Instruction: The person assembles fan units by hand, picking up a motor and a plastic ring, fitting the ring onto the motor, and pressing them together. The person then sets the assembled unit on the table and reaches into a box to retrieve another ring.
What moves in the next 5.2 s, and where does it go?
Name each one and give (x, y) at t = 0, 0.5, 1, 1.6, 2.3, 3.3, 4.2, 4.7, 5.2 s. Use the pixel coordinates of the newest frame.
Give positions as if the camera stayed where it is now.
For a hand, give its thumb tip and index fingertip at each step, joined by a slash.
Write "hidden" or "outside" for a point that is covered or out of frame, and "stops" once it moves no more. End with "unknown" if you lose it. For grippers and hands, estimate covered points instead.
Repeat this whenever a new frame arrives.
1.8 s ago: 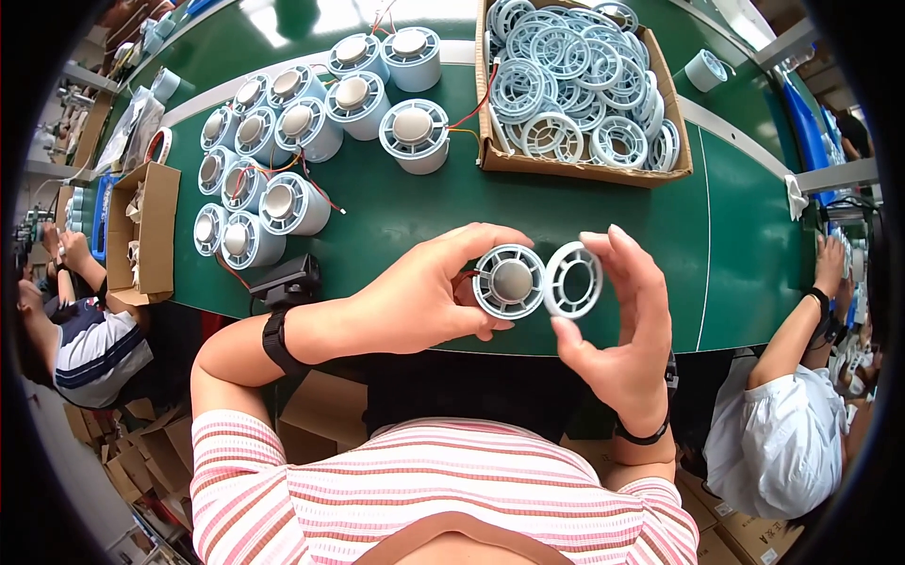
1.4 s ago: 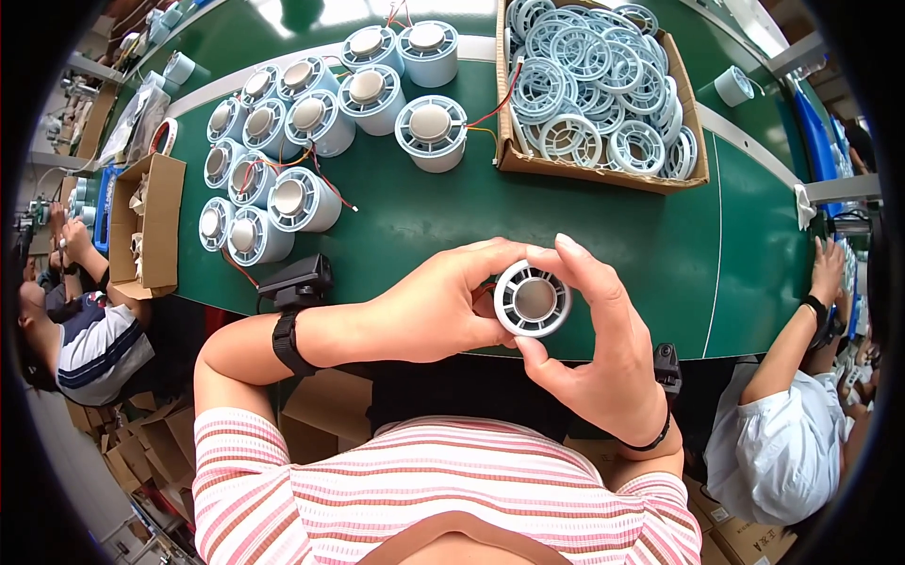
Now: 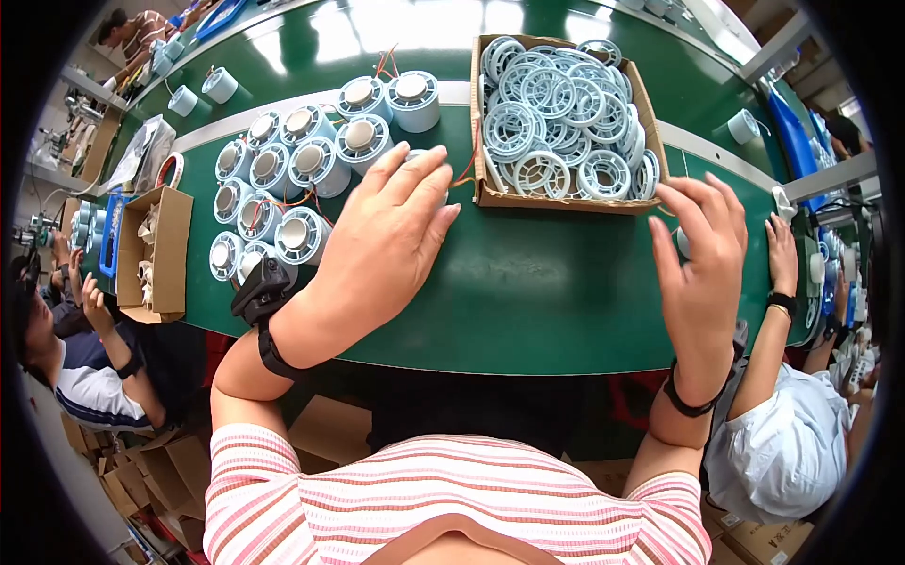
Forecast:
light blue fan motor: (417, 165) (443, 227) (475, 283) (515, 308) (514, 311) (515, 311) (518, 311) (519, 313) (519, 319)
light blue plastic ring: (542, 175) (574, 163) (564, 297) (514, 307) (515, 311) (515, 312) (519, 311) stops
left hand: (445, 205)/(440, 171) (460, 259)/(453, 197) (471, 324)/(491, 250) (503, 340)/(529, 276) (468, 330)/(484, 276) (468, 315)/(472, 304) (467, 301)/(470, 296) (494, 274)/(522, 275) (487, 271)/(520, 280)
right hand: (664, 224)/(669, 187) (593, 164)/(587, 140) (561, 322)/(570, 273) (514, 344)/(523, 265) (522, 348)/(505, 296) (525, 349)/(510, 301) (523, 350)/(515, 298) (520, 351)/(526, 278) (524, 354)/(519, 285)

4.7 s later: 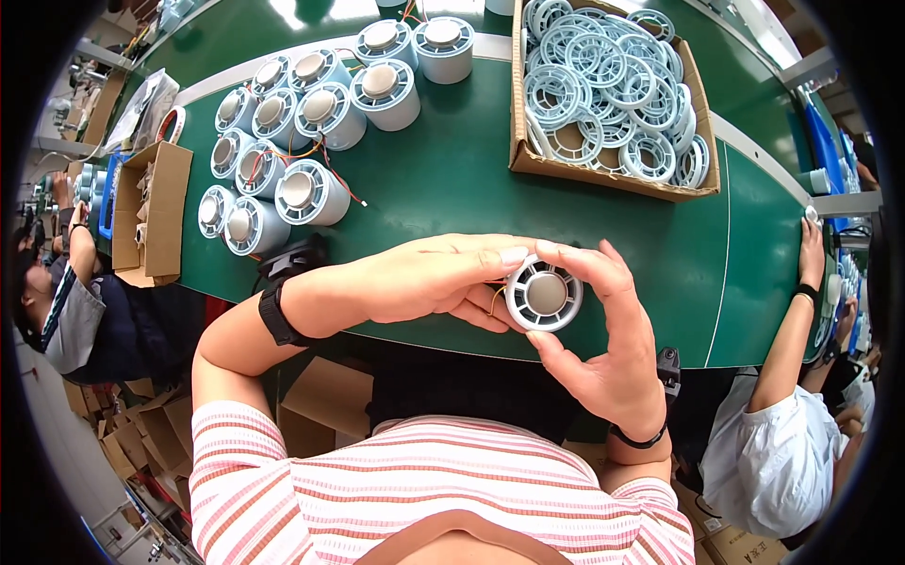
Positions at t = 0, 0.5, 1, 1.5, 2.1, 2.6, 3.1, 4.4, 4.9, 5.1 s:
light blue fan motor: (543, 292) (542, 300) (545, 300) (550, 294) (757, 229) hidden hidden hidden hidden hidden
light blue plastic ring: (544, 292) (541, 300) (545, 300) (550, 294) (768, 230) hidden hidden hidden hidden hidden
light blue fan motor: (310, 194) (310, 194) (310, 194) (310, 194) (359, 203) (505, 262) (505, 273) (526, 296) stops
light blue plastic ring: hidden hidden hidden hidden hidden (635, 122) (598, 275) (528, 297) stops
left hand: (522, 247)/(548, 249) (514, 243)/(545, 255) (534, 278)/(554, 260) (532, 300)/(553, 249) (344, 233)/(358, 171) (493, 292)/(522, 222) (499, 316)/(525, 222) (511, 338)/(555, 267) (512, 308)/(543, 264) (515, 301)/(547, 261)
right hand: (540, 334)/(559, 256) (545, 338)/(551, 263) (549, 338)/(552, 261) (549, 331)/(532, 273) (620, 115)/(622, 86) (648, 120)/(656, 103) (634, 285)/(622, 279) (532, 338)/(537, 254) (526, 335)/(536, 254) (527, 329)/(520, 262)

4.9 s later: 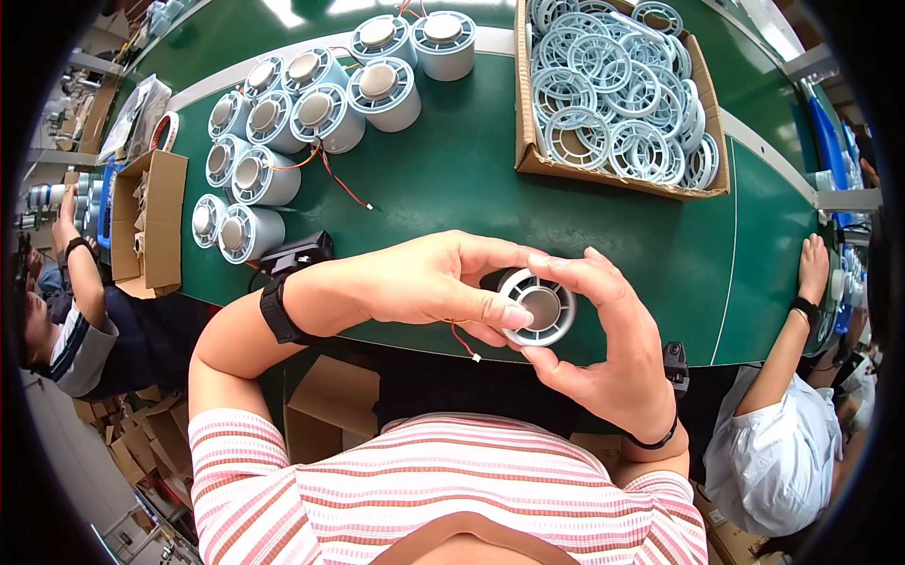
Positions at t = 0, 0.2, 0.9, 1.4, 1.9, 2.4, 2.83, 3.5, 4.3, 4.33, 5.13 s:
light blue fan motor: (536, 305) (536, 305) (804, 272) (804, 272) hidden hidden hidden hidden hidden hidden hidden
light blue plastic ring: (537, 307) (536, 305) (809, 272) (809, 272) hidden hidden hidden hidden hidden hidden hidden
light blue fan motor: (385, 93) (385, 93) (472, 181) (485, 235) (515, 267) (536, 284) (537, 286) (549, 278) (758, 223) (758, 223) hidden
light blue plastic ring: hidden hidden (618, 133) (579, 256) (590, 273) (539, 284) (539, 287) (554, 275) (761, 223) (761, 223) hidden
light blue fan motor: (249, 233) (249, 233) (249, 233) (249, 233) (249, 233) (249, 233) (249, 233) (249, 233) (361, 252) (377, 254) (493, 275)
light blue plastic ring: hidden hidden hidden hidden hidden hidden hidden hidden (631, 143) (633, 144) (600, 259)
left hand: (522, 316)/(552, 268) (526, 309)/(557, 265) (464, 210)/(495, 147) (485, 283)/(499, 191) (496, 313)/(531, 237) (518, 320)/(553, 246) (508, 323)/(555, 254) (524, 303)/(549, 263) (339, 277)/(331, 203) (357, 278)/(357, 204) (491, 322)/(508, 232)
right hand: (536, 340)/(548, 264) (536, 334)/(532, 271) (620, 116)/(620, 96) (578, 286)/(580, 267) (583, 314)/(600, 251) (517, 321)/(547, 248) (514, 333)/(537, 250) (518, 325)/(517, 264) (663, 134)/(668, 128) (665, 132)/(670, 126) (593, 288)/(622, 236)

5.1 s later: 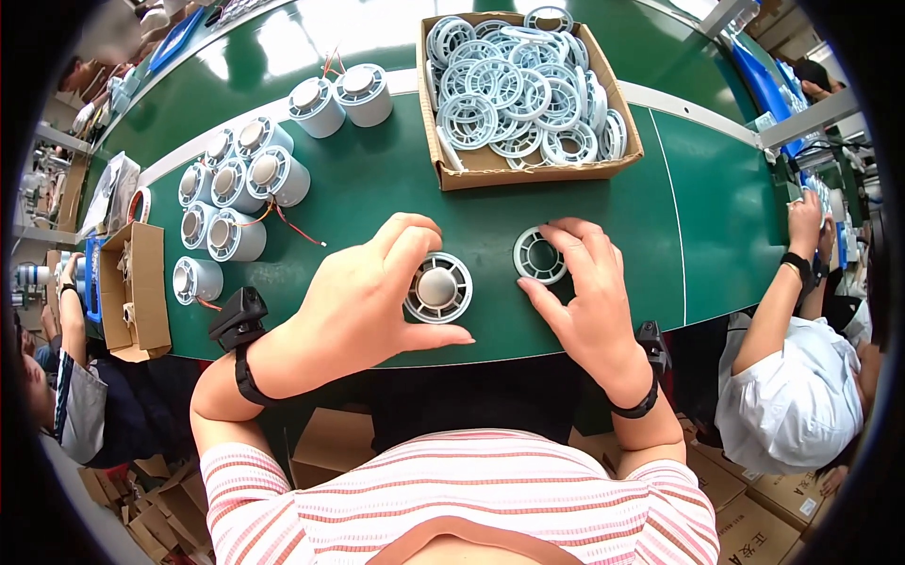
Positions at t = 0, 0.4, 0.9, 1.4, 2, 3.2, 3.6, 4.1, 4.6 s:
light blue fan motor: (437, 287) (465, 297) (483, 309) (483, 317) (555, 269) (676, 183) (676, 183) (676, 183) hidden
light blue plastic ring: (542, 254) (554, 255) (483, 309) (486, 317) (567, 265) (684, 177) (684, 177) (684, 177) hidden
light blue fan motor: (197, 281) (197, 281) (197, 281) (197, 281) (197, 281) (455, 263) (458, 261) (456, 254) (457, 252)
light blue plastic ring: hidden hidden hidden hidden hidden (543, 190) (515, 243) (512, 247) (531, 267)
left hand: (448, 331)/(442, 246) (465, 339)/(484, 262) (468, 346)/(496, 278) (466, 334)/(494, 289) (324, 263)/(300, 225) (422, 275)/(448, 218) (417, 271)/(443, 211) (427, 287)/(453, 225) (440, 294)/(453, 214)
right hand: (541, 282)/(552, 226) (533, 288)/(564, 210) (492, 338)/(471, 256) (496, 351)/(464, 279) (567, 294)/(539, 240) (543, 222)/(552, 206) (510, 279)/(510, 245) (492, 282)/(487, 237) (514, 301)/(537, 225)

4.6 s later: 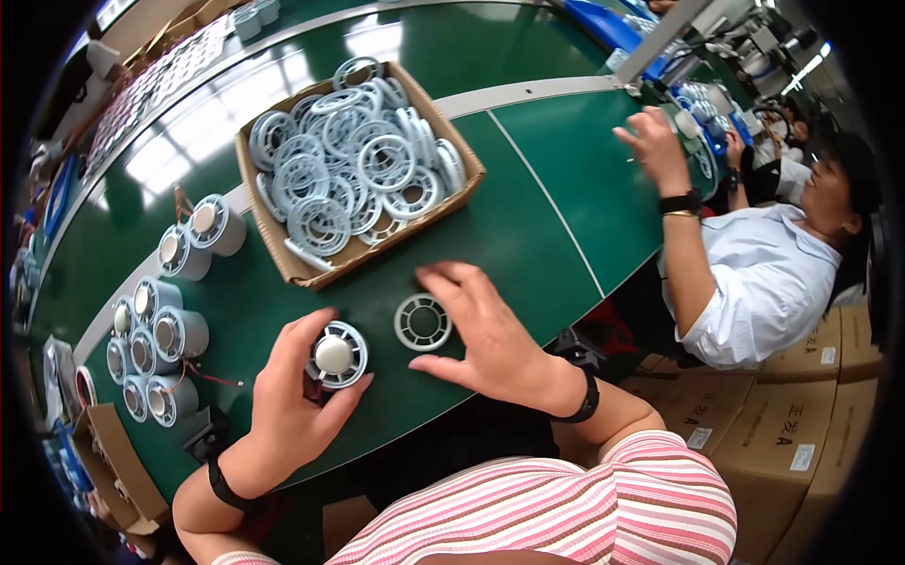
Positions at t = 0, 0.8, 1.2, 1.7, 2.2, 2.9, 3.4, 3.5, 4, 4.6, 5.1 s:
light blue fan motor: (337, 355) (362, 360) (382, 370) (391, 375) (380, 377) (523, 179) (523, 179) (523, 179) hidden hidden hidden
light blue plastic ring: (423, 322) (430, 318) (370, 376) (378, 380) (380, 378) (527, 174) (527, 174) (527, 174) hidden hidden hidden
light blue fan motor: (180, 333) (180, 333) (180, 333) (180, 333) (180, 333) (194, 326) (309, 353) (309, 350) (333, 360) (366, 368) (360, 372)
light blue plastic ring: hidden hidden hidden hidden hidden hidden (371, 210) (372, 282) (405, 329) (343, 380) (354, 375)
left hand: (355, 381)/(330, 310) (372, 394)/(365, 313) (383, 403)/(390, 333) (395, 409)/(396, 339) (370, 386)/(390, 338) (214, 335)/(187, 312) (350, 359)/(319, 309) (349, 358)/(312, 305) (364, 387)/(338, 313) (388, 391)/(377, 322) (369, 390)/(382, 328)
right hand: (424, 357)/(409, 285) (436, 352)/(425, 270) (404, 401)/(346, 334) (408, 403)/(351, 347) (407, 403)/(347, 353) (441, 188)/(417, 147) (389, 211)/(370, 191) (417, 280)/(392, 269) (445, 345)/(408, 314) (394, 394)/(347, 340) (401, 395)/(351, 343)

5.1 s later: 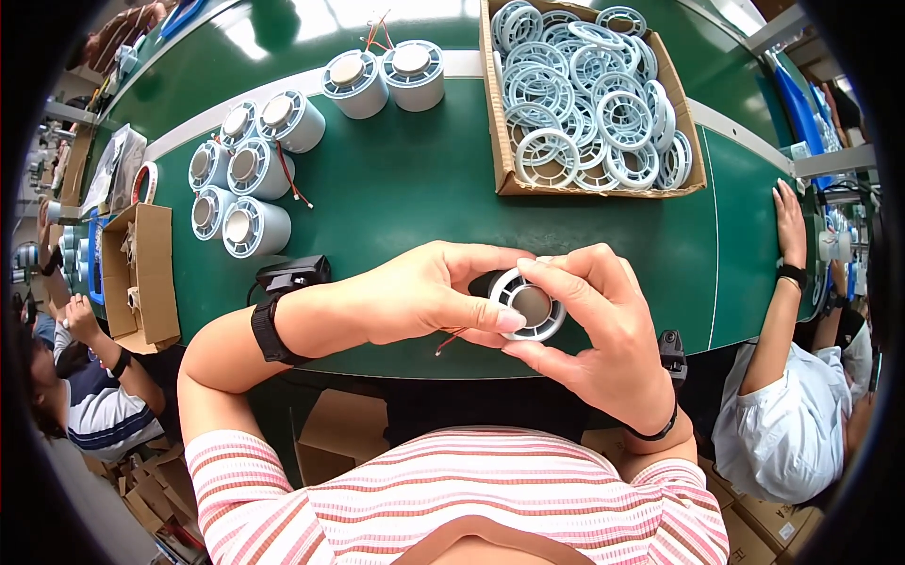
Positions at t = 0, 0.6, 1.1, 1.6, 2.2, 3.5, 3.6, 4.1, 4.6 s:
light blue fan motor: (527, 302) (668, 256) (768, 254) (768, 254) hidden hidden hidden hidden hidden
light blue plastic ring: (527, 304) (678, 252) (771, 251) (771, 251) hidden hidden hidden hidden hidden
light blue fan motor: (414, 75) (414, 75) (441, 164) (493, 274) (516, 295) (620, 282) (688, 247) (774, 238) (774, 238)
light blue plastic ring: hidden hidden (628, 122) (570, 283) (572, 301) (632, 278) (700, 243) (778, 234) (778, 234)
light blue fan motor: (355, 83) (355, 83) (355, 83) (355, 83) (355, 83) (355, 83) (350, 84) (459, 209) (466, 249)
light blue plastic ring: hidden hidden hidden hidden hidden hidden hidden (659, 105) (569, 271)
left hand: (516, 322)/(539, 264) (433, 130)/(431, 66) (451, 192)/(447, 121) (474, 304)/(512, 232) (504, 337)/(533, 261) (464, 188)/(458, 122) (416, 129)/(405, 69) (457, 229)/(462, 155) (463, 281)/(489, 194)
right hand: (526, 339)/(523, 267) (647, 270)/(674, 216) (623, 135)/(618, 109) (581, 316)/(571, 297) (551, 334)/(583, 258) (611, 298)/(623, 242) (667, 263)/(687, 214) (650, 108)/(656, 78) (597, 261)/(597, 233)

